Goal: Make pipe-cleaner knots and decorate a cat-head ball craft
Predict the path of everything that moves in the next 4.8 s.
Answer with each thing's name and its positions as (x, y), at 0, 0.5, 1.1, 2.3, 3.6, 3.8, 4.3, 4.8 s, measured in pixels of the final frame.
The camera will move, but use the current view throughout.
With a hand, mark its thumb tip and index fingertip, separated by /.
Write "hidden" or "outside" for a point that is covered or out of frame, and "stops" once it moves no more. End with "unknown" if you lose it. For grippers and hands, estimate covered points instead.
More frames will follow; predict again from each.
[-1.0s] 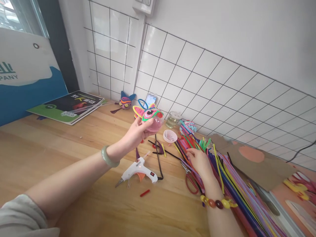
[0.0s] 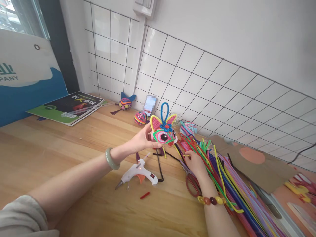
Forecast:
pink cat-head ball craft: (163, 135) (164, 137) (164, 144) (161, 138) stops
purple pipe cleaner: hidden hidden (209, 147) (198, 146) (185, 154) (183, 154) (182, 154) (177, 155)
orange pipe cleaner: hidden hidden (183, 183) (175, 186) stops
left hand: (163, 147)/(163, 127) (161, 149)/(164, 131) (160, 155)/(165, 139) (157, 149)/(163, 134) (165, 141)/(165, 134) (165, 141)/(166, 133) (163, 136)/(164, 131) (164, 137)/(164, 132)
right hand: (186, 156)/(184, 155) (184, 157)/(183, 159) (211, 143)/(209, 143) (199, 149)/(196, 145) (187, 157)/(185, 157) (185, 159)/(181, 155) (185, 159)/(180, 156) (181, 159)/(175, 156)

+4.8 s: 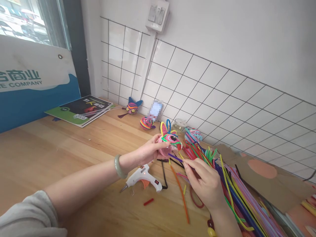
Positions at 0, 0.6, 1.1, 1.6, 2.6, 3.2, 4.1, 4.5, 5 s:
pink cat-head ball craft: (169, 144) (171, 144) (172, 147) (173, 147) (175, 148) (175, 148) (178, 151) stops
purple pipe cleaner: (183, 162) (177, 163) (178, 165) (181, 168) (182, 170) (185, 167) (183, 160) (183, 160) (186, 163)
left hand: (171, 143)/(170, 138) (172, 146)/(170, 139) (171, 139)/(177, 141) (178, 155)/(177, 141) (178, 156)/(175, 142) (178, 156)/(175, 140) (178, 161)/(179, 143) (179, 160)/(178, 144) (177, 159)/(177, 142)
right hand: (187, 167)/(181, 163) (184, 168)/(178, 164) (180, 167)/(176, 166) (180, 166)/(178, 167) (179, 167)/(176, 166) (184, 165)/(181, 162) stops

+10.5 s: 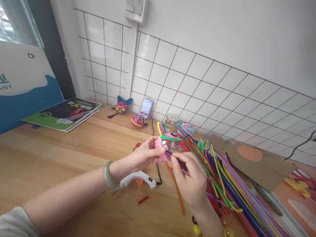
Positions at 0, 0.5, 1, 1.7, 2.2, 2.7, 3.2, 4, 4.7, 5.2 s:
purple pipe cleaner: (177, 159) (173, 164) (176, 168) (174, 167) (173, 167) (172, 166) (171, 166) (166, 158) (164, 153) (163, 152)
left hand: (166, 149)/(164, 142) (166, 148)/(164, 140) (165, 150)/(165, 140) (167, 157)/(165, 138) (167, 152)/(165, 138) (166, 151)/(165, 139) (167, 152)/(165, 140) (165, 150)/(164, 139) (160, 138)/(164, 140) (160, 137)/(168, 140)
right hand: (175, 159)/(173, 157) (171, 162)/(168, 161) (173, 163)/(172, 166) (171, 164)/(169, 165) (171, 164)/(168, 166) (171, 164)/(167, 165) (170, 164)/(168, 166) (171, 166)/(165, 162) (172, 163)/(165, 158) (174, 163)/(164, 157)

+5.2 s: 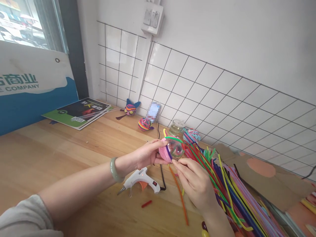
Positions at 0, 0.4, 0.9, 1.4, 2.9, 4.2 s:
purple pipe cleaner: (170, 157) (171, 157) (171, 157) (172, 158) (175, 158) (180, 163)
left hand: (168, 142)/(175, 145) (167, 140)/(176, 145) (166, 139)/(176, 147) (165, 138)/(176, 146) (164, 138)/(179, 151) (165, 140)/(179, 144)
right hand: (180, 168)/(171, 161) (181, 168)/(171, 162) (181, 168)/(171, 161) (184, 168)/(174, 161) (183, 169)/(178, 161) (186, 167)/(188, 163)

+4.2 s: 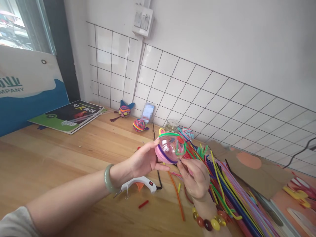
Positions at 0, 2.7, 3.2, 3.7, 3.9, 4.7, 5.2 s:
pink cat-head ball craft: (170, 147) (164, 141) (167, 147) (168, 152) (167, 161) (159, 168) (162, 147)
purple pipe cleaner: (174, 162) (164, 153) (167, 161) (187, 138) (194, 148) (193, 168) (179, 142)
left hand: (159, 141)/(172, 144) (158, 138)/(163, 136) (162, 150)/(164, 139) (158, 162)/(168, 140) (154, 169)/(170, 146) (143, 173)/(168, 152) (153, 152)/(164, 139)

